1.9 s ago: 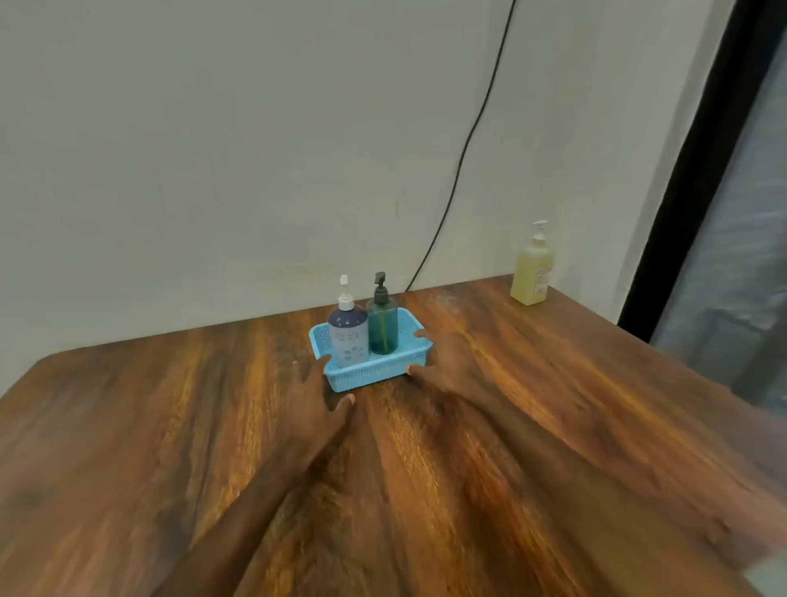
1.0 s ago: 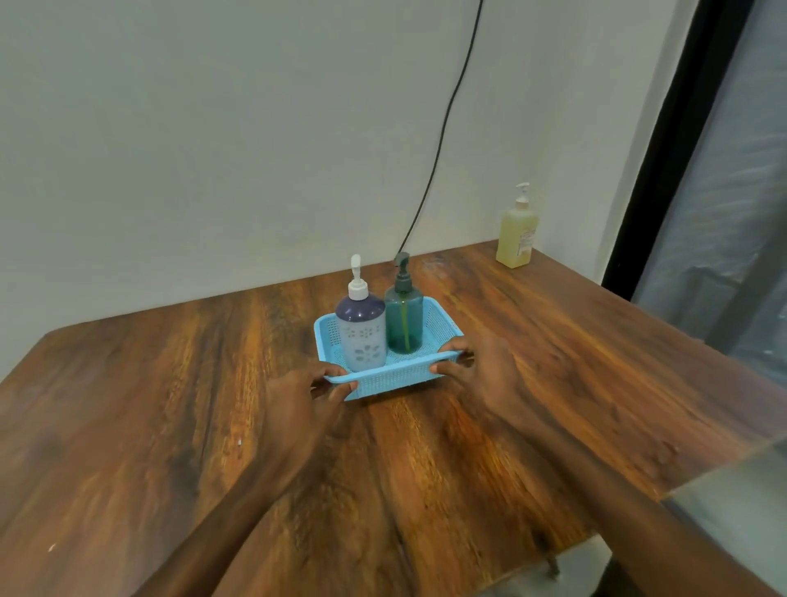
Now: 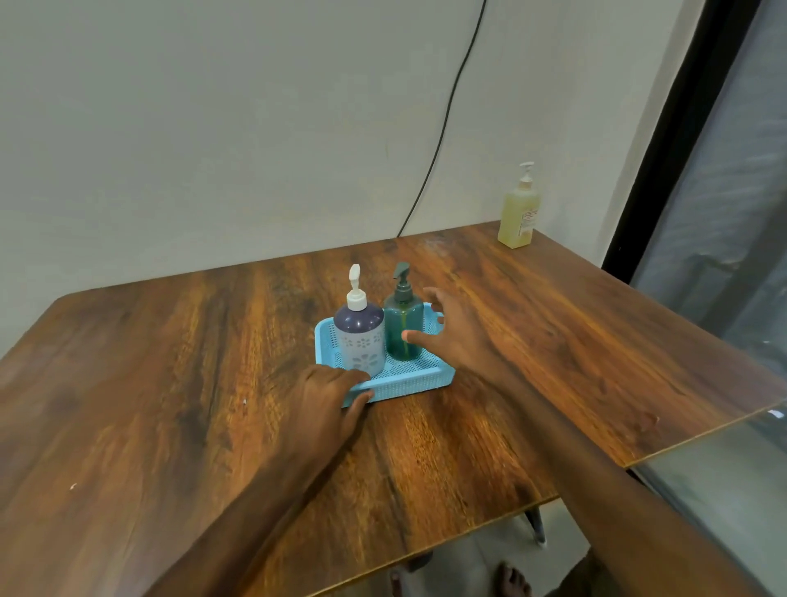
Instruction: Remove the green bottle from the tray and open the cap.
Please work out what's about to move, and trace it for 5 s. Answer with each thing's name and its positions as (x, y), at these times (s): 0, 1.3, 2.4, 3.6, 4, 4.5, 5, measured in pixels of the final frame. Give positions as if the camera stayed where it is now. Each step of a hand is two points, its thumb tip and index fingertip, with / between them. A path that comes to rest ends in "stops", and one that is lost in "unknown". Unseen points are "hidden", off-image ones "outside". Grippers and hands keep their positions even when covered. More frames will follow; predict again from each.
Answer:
green translucent bottle: (403, 327) (456, 390) stops
dark green pump cap with yellow tube: (403, 288) (456, 351) (458, 348) (457, 348) (456, 348) (456, 350) (453, 344)
left hand: (371, 397)/(366, 374) (485, 412)/(459, 342) (471, 362)/(466, 346) (480, 359)/(487, 345) (480, 361)/(462, 344) (477, 371)/(473, 345) (477, 396)/(460, 350)
right hand: (404, 334)/(424, 293) (447, 402)/(460, 347) (431, 407)/(449, 360) (435, 409)/(451, 361) (434, 408)/(454, 357) (435, 409)/(451, 356) (488, 403)/(486, 348)

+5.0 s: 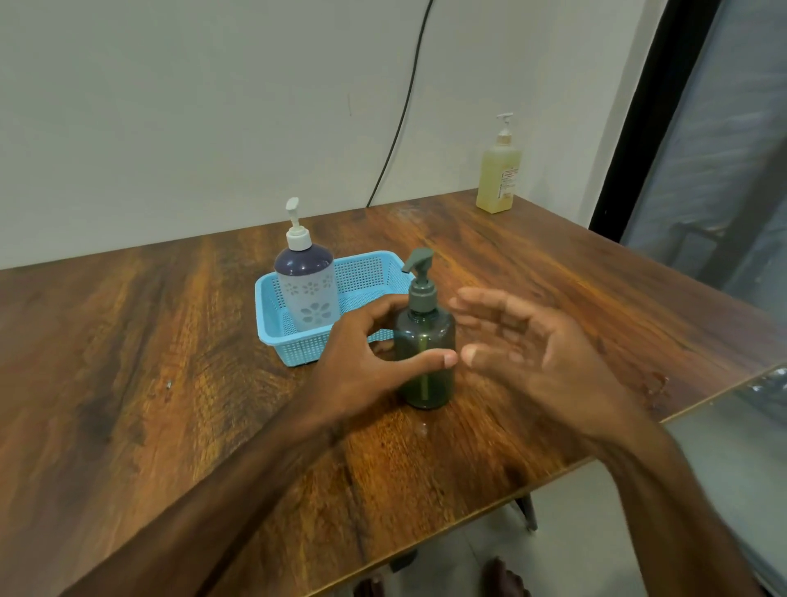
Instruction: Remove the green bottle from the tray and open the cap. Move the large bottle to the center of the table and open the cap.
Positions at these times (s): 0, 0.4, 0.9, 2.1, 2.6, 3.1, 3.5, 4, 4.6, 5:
green translucent bottle: (425, 356) (429, 358) (428, 358) (417, 339) stops
dark green pump cap with yellow tube: (422, 294) (430, 295) (492, 50) (462, 322) stops
large pale yellow bottle: (498, 179) (498, 179) (498, 179) (498, 179) (498, 179) (498, 179) (498, 179) (500, 178) (511, 219) (552, 213)
white pump cap with tube: (504, 133) (504, 133) (504, 133) (504, 133) (504, 133) (504, 133) (504, 133) (504, 133) (523, 159) (576, 126)
left hand: (453, 357)/(431, 305) (456, 366)/(431, 304) (454, 372)/(430, 309) (459, 365)/(392, 279) (599, 243)/(583, 221) (463, 258)/(463, 237) (455, 267)/(468, 238) (451, 269)/(466, 241) (457, 261)/(460, 252) (498, 208)/(507, 202)
right hand: (466, 364)/(462, 297) (414, 312)/(419, 280) (467, 18)/(469, 55) (503, 343)/(510, 350) unknown

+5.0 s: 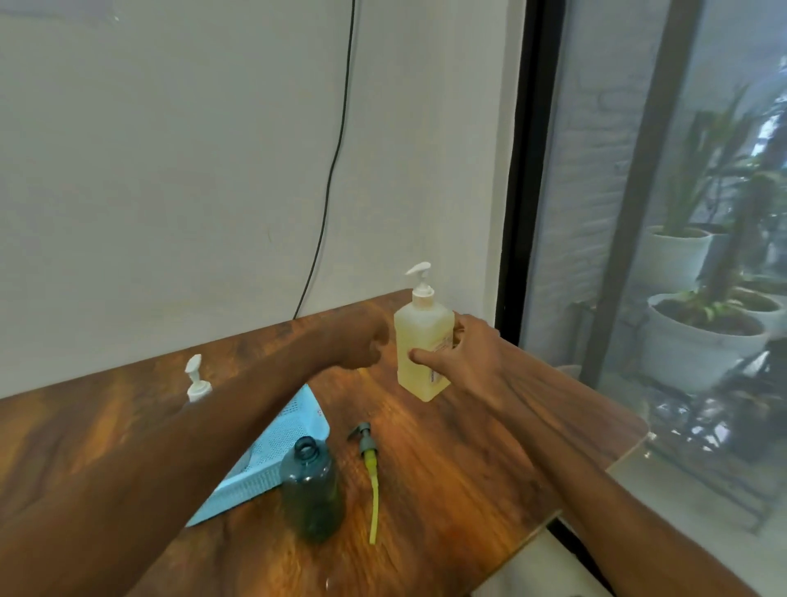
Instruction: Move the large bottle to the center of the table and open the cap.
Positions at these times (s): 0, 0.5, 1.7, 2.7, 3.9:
large pale yellow bottle: (424, 350) (437, 455) (452, 459) (457, 461) (448, 462)
white pump cap with tube: (423, 292) (431, 375) (449, 393) (443, 399) (444, 387)
left hand: (382, 347)/(392, 338) (371, 412)/(378, 375) (463, 388)/(469, 377) (466, 392)/(466, 397) (488, 381)/(462, 376)
right hand: (410, 356)/(435, 330) (424, 463)/(451, 415) (426, 487)/(468, 433) (425, 484)/(464, 444) (424, 484)/(465, 439)

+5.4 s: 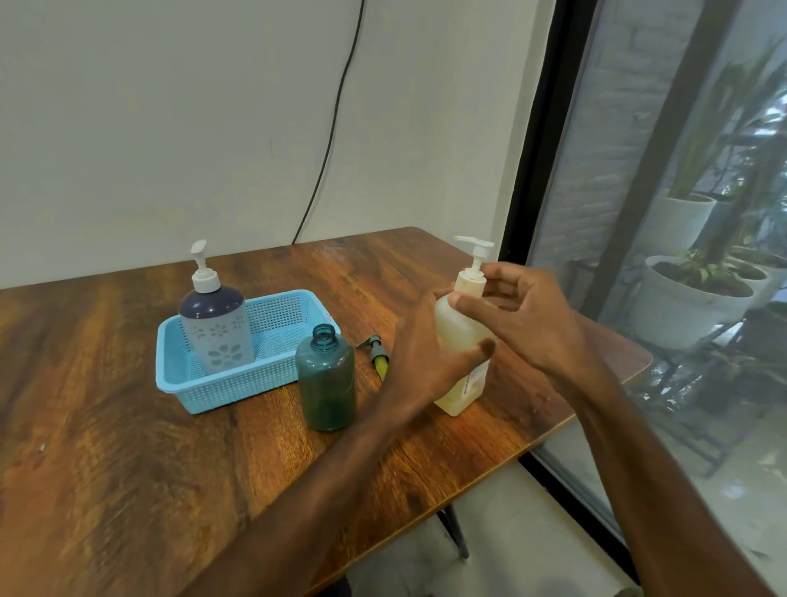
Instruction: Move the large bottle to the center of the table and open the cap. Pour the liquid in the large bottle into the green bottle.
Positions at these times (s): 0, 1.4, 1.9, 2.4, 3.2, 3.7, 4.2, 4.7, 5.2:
green translucent bottle: (327, 380) (327, 380) (327, 380) (327, 380) (327, 380) (327, 380) (327, 380) (336, 372) (358, 382)
large pale yellow bottle: (464, 351) (465, 347) (465, 349) (464, 350) (463, 350) (465, 351) (461, 351) (458, 365) (464, 383)
white pump cap with tube: (471, 279) (476, 246) (511, 192) (560, 139) (509, 363) (451, 321) stops
left hand: (495, 339)/(454, 288) (495, 340)/(448, 292) (493, 344)/(446, 290) (492, 344)/(445, 289) (494, 347)/(447, 290) (500, 345)/(449, 287) (389, 401)/(387, 358) (371, 389)/(324, 331) (393, 392)/(361, 333)
right hand: (455, 300)/(466, 271) (467, 264)/(475, 240) (497, 212)/(502, 194) (537, 160)/(548, 140) (495, 314)/(491, 324) (493, 374)/(484, 347) (433, 374)/(474, 328) (429, 394)/(478, 334) (436, 404)/(479, 335)

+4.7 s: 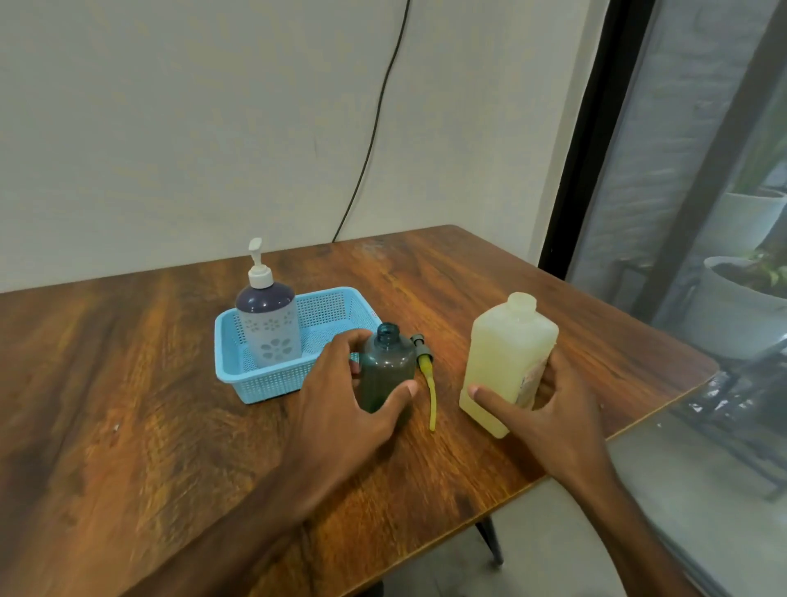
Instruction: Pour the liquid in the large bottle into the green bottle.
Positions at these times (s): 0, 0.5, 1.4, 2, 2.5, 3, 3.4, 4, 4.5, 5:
green translucent bottle: (386, 369) (410, 378) (396, 400) (398, 390) (399, 398) (398, 393) stops
large pale yellow bottle: (507, 367) (515, 385) (518, 382) (516, 379) (515, 381) (511, 370) (506, 360) (504, 355) stops
left hand: (419, 387)/(372, 327) (443, 392)/(410, 331) (436, 425)/(416, 335) (435, 425)/(424, 343) (434, 433)/(425, 349) (437, 429)/(425, 344) (433, 424)/(421, 345) stops
right hand: (477, 395)/(527, 335) (486, 405)/(531, 337) (497, 433)/(522, 341) (505, 438)/(520, 348) (510, 439)/(522, 347) (512, 422)/(520, 335) (510, 407)/(510, 324) (515, 404)/(512, 328) (511, 393)/(508, 312) (515, 393)/(506, 310)

